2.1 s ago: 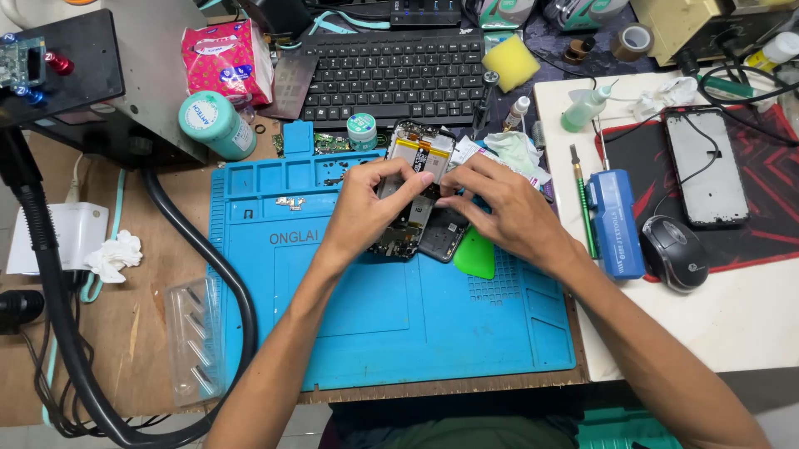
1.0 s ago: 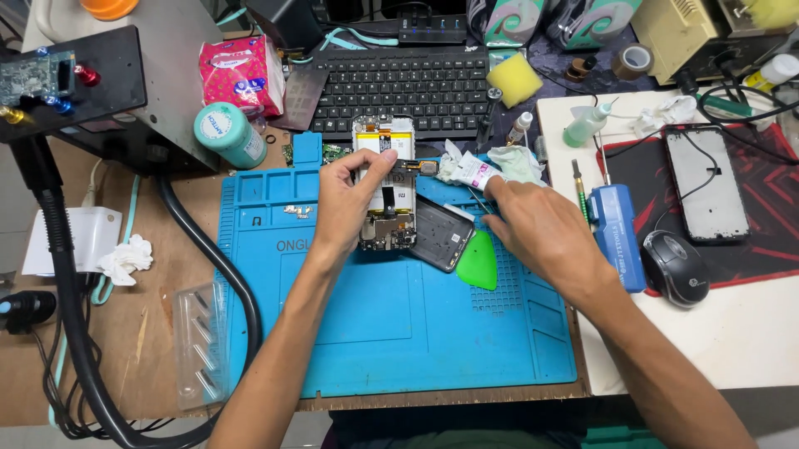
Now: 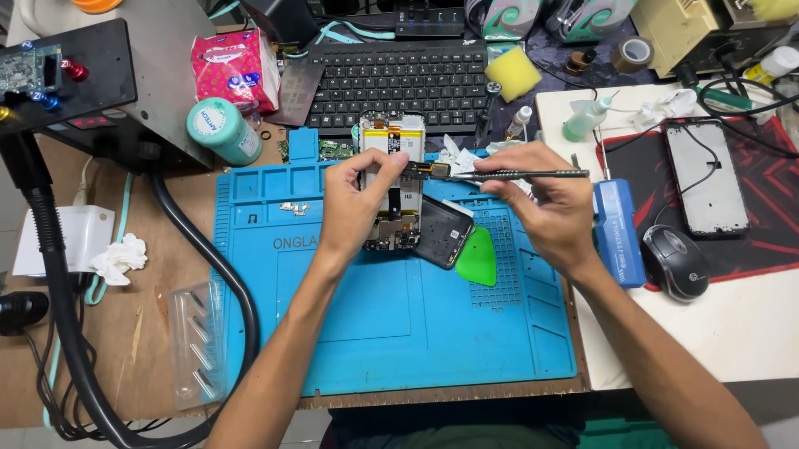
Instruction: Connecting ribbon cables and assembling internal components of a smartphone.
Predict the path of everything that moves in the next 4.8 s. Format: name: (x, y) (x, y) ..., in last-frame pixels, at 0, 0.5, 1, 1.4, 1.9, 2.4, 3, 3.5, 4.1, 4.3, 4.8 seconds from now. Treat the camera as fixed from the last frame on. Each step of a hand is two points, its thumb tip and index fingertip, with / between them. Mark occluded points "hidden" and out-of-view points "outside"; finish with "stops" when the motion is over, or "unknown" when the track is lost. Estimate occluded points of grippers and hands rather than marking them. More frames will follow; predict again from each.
metal tweezers: (519, 175) (503, 195) (498, 199) (501, 199) (500, 200) (496, 207) (498, 216) (502, 207) (489, 229) (494, 223) (518, 173)
right hand: (479, 181)/(481, 164) (464, 193)/(467, 183) (461, 194)/(460, 188) (462, 193)/(462, 188) (460, 194)/(461, 190) (458, 198)/(458, 195) (456, 204)/(455, 202) (463, 196)/(462, 194) (459, 207)/(449, 207) (459, 205)/(452, 205) (482, 176)/(489, 170)

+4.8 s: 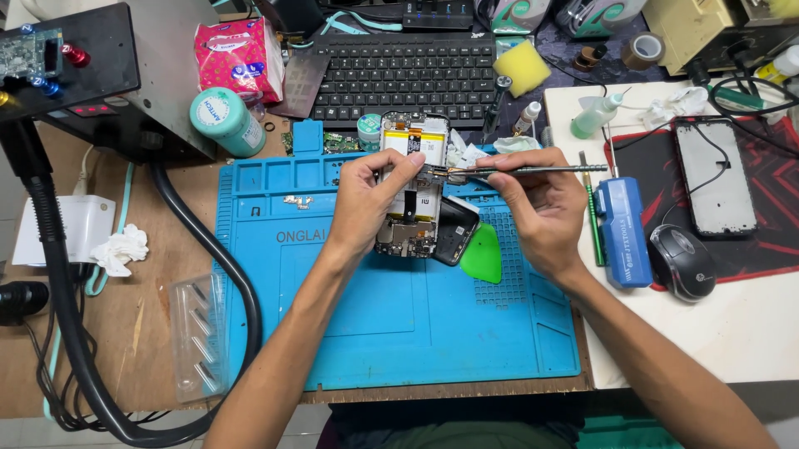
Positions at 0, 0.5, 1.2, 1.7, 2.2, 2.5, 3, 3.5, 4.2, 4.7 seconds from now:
opened smartphone with exposed battery: (411, 185) (401, 178) (376, 166) (349, 167) (353, 168) (354, 168) (353, 155) (375, 159) (389, 170) (418, 189)
metal tweezers: (529, 170) (544, 153) (445, 244) (385, 319) (382, 326) (383, 326) (482, 193) (494, 181) (492, 202) hidden
left hand: (422, 157)/(420, 182) (414, 151)/(409, 178) (380, 135)/(379, 165) (346, 129)/(346, 160) (353, 130)/(348, 162) (354, 130)/(350, 163) (353, 123)/(350, 156) (376, 131)/(375, 158) (394, 139)/(392, 165) (434, 157)/(427, 184)
right hand: (493, 172)/(499, 166) (514, 153)/(518, 149) (414, 264)/(409, 247) (370, 343)/(364, 330) (366, 349)/(359, 337) (369, 348)/(361, 337) (458, 210)/(457, 197) (484, 185)/(474, 179) (505, 224)/(502, 207) (481, 196)/(478, 154)

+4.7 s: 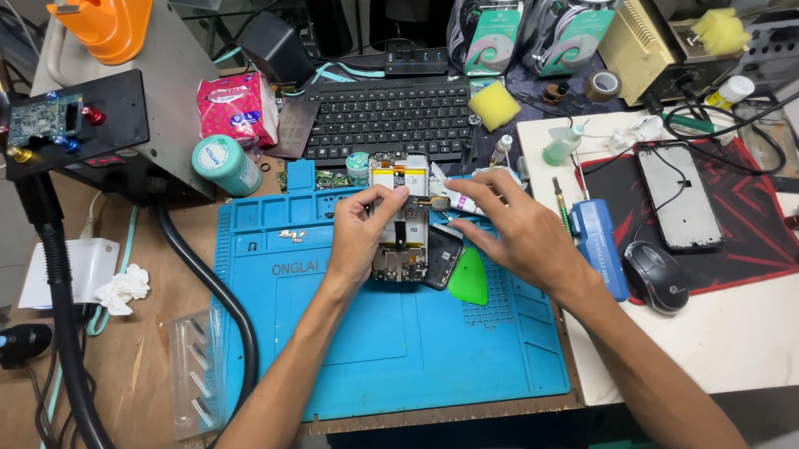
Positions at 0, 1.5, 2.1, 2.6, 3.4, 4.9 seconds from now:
opened smartphone with exposed battery: (399, 217) (418, 229) (432, 239) (431, 241) (427, 252) (423, 267)
left hand: (412, 188)/(407, 212) (424, 207)/(402, 152) (435, 218)/(428, 171) (432, 220)/(427, 178) (409, 204)/(428, 210) (428, 211)/(442, 219)
right hand: (458, 222)/(452, 183) (475, 192)/(475, 172) (466, 194)/(457, 183) (464, 197)/(457, 190) (461, 214)/(442, 206) (451, 211)/(456, 224)

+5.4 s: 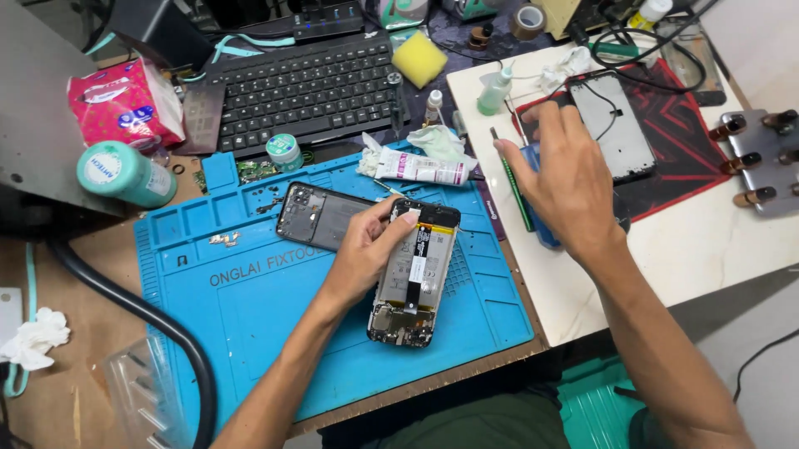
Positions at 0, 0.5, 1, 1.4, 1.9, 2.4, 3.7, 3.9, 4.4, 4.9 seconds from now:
opened smartphone with exposed battery: (415, 272) (408, 265) (393, 253) (387, 249) (359, 235) (355, 227) stops
blue electric rotary tool: (539, 193) (546, 190) (579, 184) (510, 160) (438, 186) (445, 191) (446, 196) (445, 193) stops
left hand: (421, 217)/(429, 225) (403, 209)/(418, 211) (381, 198)/(395, 193) (374, 194)/(390, 192) (340, 172)/(361, 176) (335, 168)/(355, 173) (338, 167)/(358, 166) (339, 169)/(359, 168) (341, 166)/(362, 171) (336, 168)/(355, 169)
right hand: (505, 145)/(529, 119) (516, 169)/(548, 137) (563, 153)/(583, 127) (487, 162)/(490, 110) (418, 208)/(413, 157) (425, 216)/(421, 165) (426, 220)/(423, 171) (424, 219)/(426, 166) (424, 220)/(422, 171) (428, 211)/(426, 161)

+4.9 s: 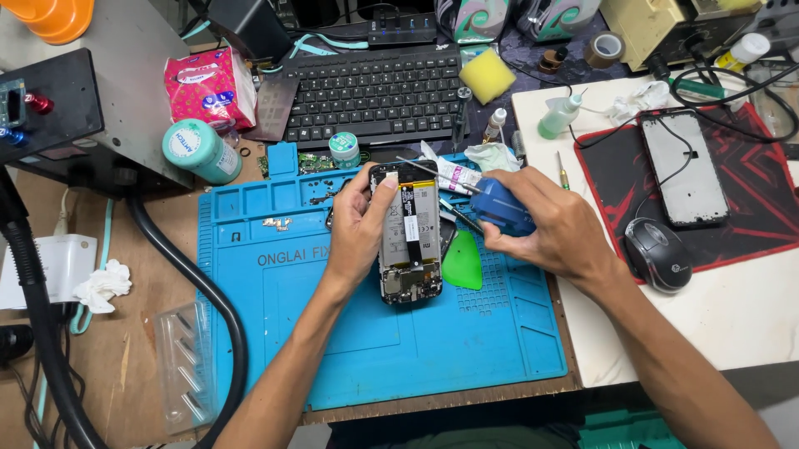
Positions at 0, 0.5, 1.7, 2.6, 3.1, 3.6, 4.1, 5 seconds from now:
opened smartphone with exposed battery: (408, 232) (418, 234) (428, 233) (423, 230) (415, 224) (420, 222) (424, 223) (375, 195)
blue electric rotary tool: (503, 208) (571, 174) (588, 187) (591, 197) stops
left hand: (398, 172)/(416, 175) (398, 181)/(411, 170) (403, 186)/(410, 166) (395, 184)/(408, 172) (386, 178)/(397, 165) (392, 180)/(404, 170) (396, 182)/(413, 178) (341, 169)/(358, 174)
right hand: (477, 226)/(483, 176) (544, 161)/(577, 127) (557, 150)/(572, 121) (456, 234)/(454, 225) (491, 196)/(496, 195) (457, 223)/(452, 218) (467, 214)/(464, 214) (381, 264)/(352, 234)

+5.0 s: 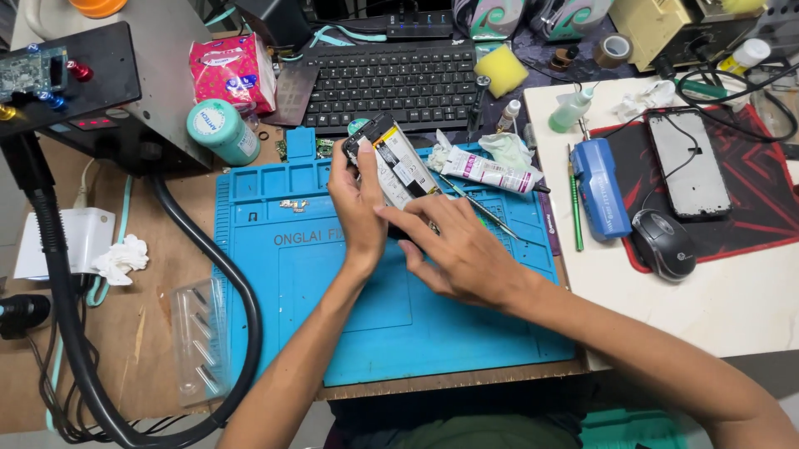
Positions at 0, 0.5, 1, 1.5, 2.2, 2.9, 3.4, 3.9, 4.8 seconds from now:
opened smartphone with exposed battery: (397, 175) (398, 168) (401, 169) (408, 181) (372, 174) (391, 225) (394, 224) (408, 234) (406, 236)
black precision screwdriver: (477, 106) (477, 106) (477, 106) (477, 106) (470, 108) (485, 167) (482, 169) (494, 165) (478, 173)
left hand: (366, 148)/(381, 154) (368, 147)/(381, 147) (366, 146)/(380, 147) (386, 144)/(400, 150) (339, 122)/(344, 140) (377, 175)/(391, 167) (379, 175)/(389, 150) (413, 193)/(425, 174) (418, 197)/(423, 174)
right hand: (403, 240)/(376, 209) (411, 239)/(379, 213) (408, 256)/(375, 239) (438, 215)/(421, 200) (461, 128)/(476, 95) (468, 189)/(465, 167) (467, 186)/(464, 163) (470, 178)/(477, 157) (453, 188)/(460, 164)

